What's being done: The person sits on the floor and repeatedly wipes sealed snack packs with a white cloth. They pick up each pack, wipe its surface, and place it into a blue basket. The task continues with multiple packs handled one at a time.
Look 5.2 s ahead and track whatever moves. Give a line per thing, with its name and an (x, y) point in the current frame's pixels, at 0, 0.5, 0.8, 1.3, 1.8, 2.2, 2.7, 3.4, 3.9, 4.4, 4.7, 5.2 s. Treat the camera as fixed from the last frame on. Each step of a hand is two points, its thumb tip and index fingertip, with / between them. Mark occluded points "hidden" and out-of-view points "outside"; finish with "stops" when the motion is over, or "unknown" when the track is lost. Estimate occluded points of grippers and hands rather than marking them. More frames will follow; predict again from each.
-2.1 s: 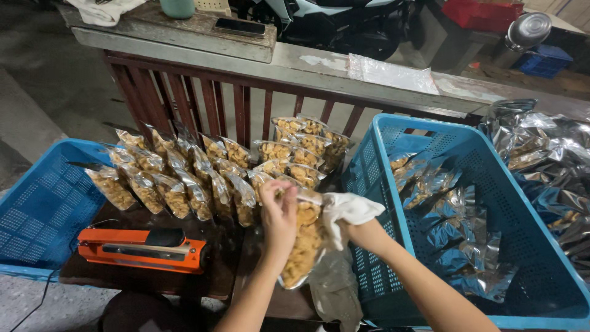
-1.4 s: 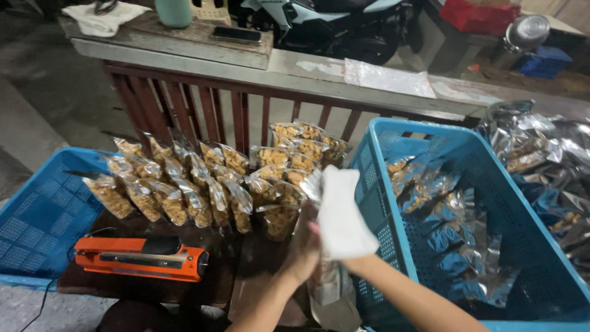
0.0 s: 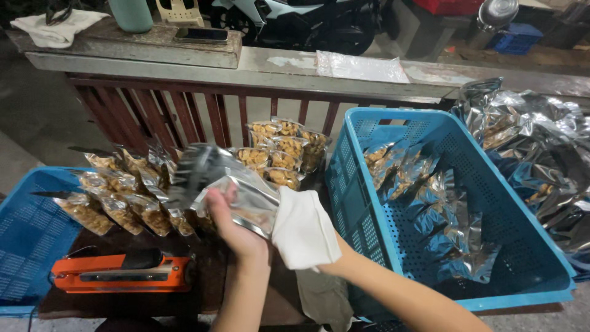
white cloth: (306, 232) (299, 239) (288, 238) (302, 233) (292, 245) (318, 258) (332, 258) (345, 248) (352, 222) (320, 214) (353, 247) outside
clear and silver snack pack: (226, 189) (240, 181) (253, 181) (252, 179) (231, 195) (244, 215) (325, 197) (319, 165) (317, 158) stops
left hand: (215, 204)/(231, 189) (213, 191)/(231, 173) (224, 213)/(248, 184) (251, 201)/(243, 179) (217, 214)/(221, 188) (212, 209)/(227, 187) (317, 192)/(325, 158) (322, 152)/(323, 151) (353, 153)/(353, 152) (335, 160)/(338, 160) (361, 164)/(361, 166) (473, 274)/(490, 266)
right hand: (282, 235)/(288, 215) (287, 246)/(284, 225) (278, 256)/(272, 229) (285, 237)/(291, 205) (277, 258)/(277, 219) (330, 218)/(330, 203) (347, 179)/(343, 175) (349, 204)/(355, 196) (376, 154)/(375, 153) (353, 220)/(337, 201) (434, 245)/(396, 229) outside

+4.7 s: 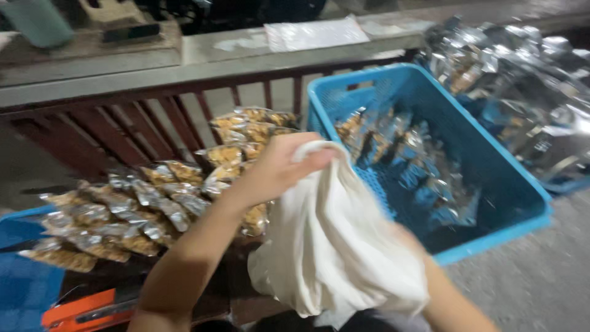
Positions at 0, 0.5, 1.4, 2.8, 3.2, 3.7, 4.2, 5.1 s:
white cloth: (336, 244) (520, 295) (419, 230) (333, 253) (317, 266) (316, 272) (315, 278) (333, 282)
clear and silver snack pack: (456, 210) (473, 228) (387, 176) (281, 296) (267, 309) (283, 315) (274, 317) (272, 297)
left hand: (329, 157)/(332, 156) (468, 234)/(483, 223) (337, 138)/(341, 128) (271, 221)/(277, 224) (288, 230)/(287, 231) (291, 234)/(297, 238) (289, 237)/(294, 241) (288, 225)/(296, 235)
right hand: (419, 227)/(379, 215) outside (427, 204)/(425, 183) (331, 237)/(327, 222) (310, 252)/(309, 228) (307, 253)/(294, 237) (299, 255)/(292, 244) (337, 271)/(330, 251)

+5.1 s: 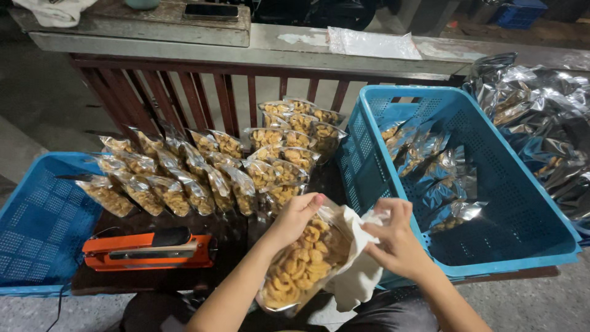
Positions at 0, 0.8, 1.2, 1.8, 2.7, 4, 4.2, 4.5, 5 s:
white cloth: (358, 256) (342, 256) (350, 246) (346, 246) (332, 259) (333, 265) (328, 270) (330, 275) (329, 269)
clear and silver snack pack: (302, 258) (294, 248) (306, 257) (297, 231) (295, 254) (289, 261) (287, 263) (288, 258) (288, 242)
left hand: (323, 199)/(325, 211) (308, 192)/(317, 200) (326, 202)/(330, 195) (306, 180)/(306, 182) (314, 207)/(314, 207) (297, 218)/(305, 208) (306, 211)/(308, 212) (299, 205)/(301, 206) (282, 193)/(279, 191)
right hand: (362, 247)/(358, 228) (359, 235)/(350, 224) (352, 212)/(349, 202) (353, 218)/(360, 200) (320, 224)/(325, 208) (327, 226)/(320, 210) (316, 229)/(314, 217) (323, 235)/(320, 225) (338, 231)/(329, 222)

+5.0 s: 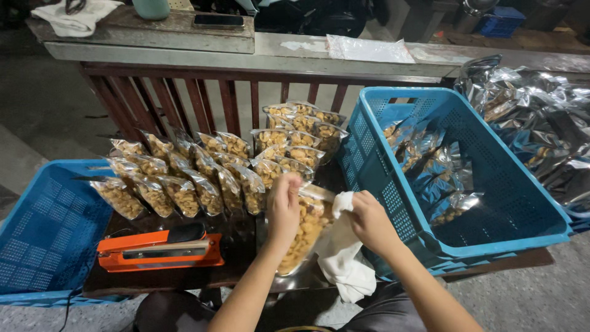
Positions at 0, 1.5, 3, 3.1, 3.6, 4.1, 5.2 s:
white cloth: (344, 249) (334, 226) (335, 256) (326, 263) (310, 250) (302, 225) (352, 237)
clear and silver snack pack: (304, 226) (305, 191) (305, 202) (302, 201) (308, 194) (304, 181) (362, 180)
left hand: (297, 181)/(294, 180) (317, 221)/(304, 192) (282, 177)/(289, 187) (277, 179)/(284, 179) (282, 185)/(312, 184) (300, 206)/(309, 190) (366, 174)/(371, 164)
right hand: (350, 215)/(342, 206) (325, 219)/(328, 190) (360, 215)/(335, 213) (348, 223)/(329, 219) (304, 261)/(305, 236) (305, 218)/(318, 186) (360, 200)/(359, 195)

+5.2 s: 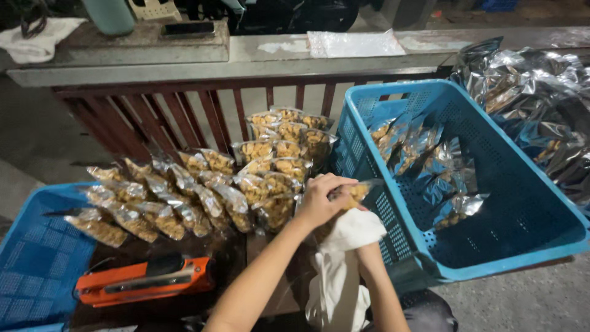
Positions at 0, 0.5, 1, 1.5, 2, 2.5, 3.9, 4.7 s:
white cloth: (341, 263) (332, 227) (324, 220) (336, 237) (426, 249) (473, 258) (338, 281) (332, 286)
clear and silver snack pack: (350, 195) (338, 168) (324, 159) (321, 163) stops
clear and silver snack pack: (458, 210) (458, 210) (458, 210) (458, 210) (464, 202) (471, 192) (301, 271) (298, 277)
left hand: (348, 195)/(353, 183) (323, 147)/(332, 143) (323, 149)/(325, 137) (326, 174)/(339, 167) (448, 181)/(450, 168) (483, 199)/(480, 198) (290, 217)/(284, 219) (310, 232)/(305, 224)
right hand: (347, 220)/(347, 214) (323, 195)/(327, 190) (316, 176)/(321, 169) (329, 209)/(333, 203) (525, 239)/(500, 208) (549, 243)/(539, 222) (331, 228)/(328, 218) (328, 240)/(325, 222)

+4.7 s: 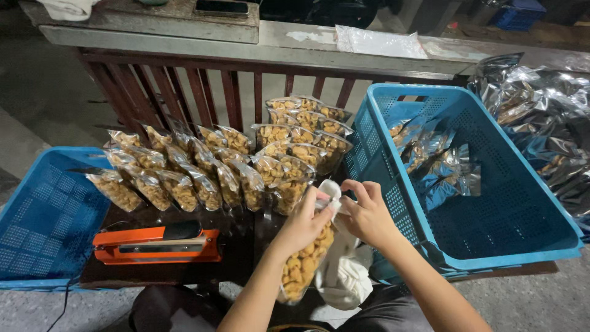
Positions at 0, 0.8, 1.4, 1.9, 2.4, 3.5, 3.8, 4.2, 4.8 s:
white cloth: (343, 258) (342, 251) (344, 253) (343, 256) (345, 257) (342, 264) (342, 274) (365, 252) (336, 272)
clear and silver snack pack: (306, 251) (312, 247) (307, 250) (304, 231) (301, 256) (304, 246) (304, 234) (317, 248) (307, 255)
left hand: (328, 207)/(323, 199) (324, 200)/(327, 197) (323, 199)/(324, 200) (313, 182)/(312, 187) (320, 195)/(330, 197) (324, 196)/(325, 199) (309, 186)/(311, 189) (319, 199)/(317, 203) (312, 204)/(317, 204)
right hand: (343, 217)/(342, 200) (350, 215)/(344, 200) (334, 216)/(330, 201) (357, 220)/(352, 202) (341, 221)/(333, 202) (340, 224)/(332, 206) (355, 244)/(349, 227) (384, 208)/(371, 197) (331, 229)/(335, 215)

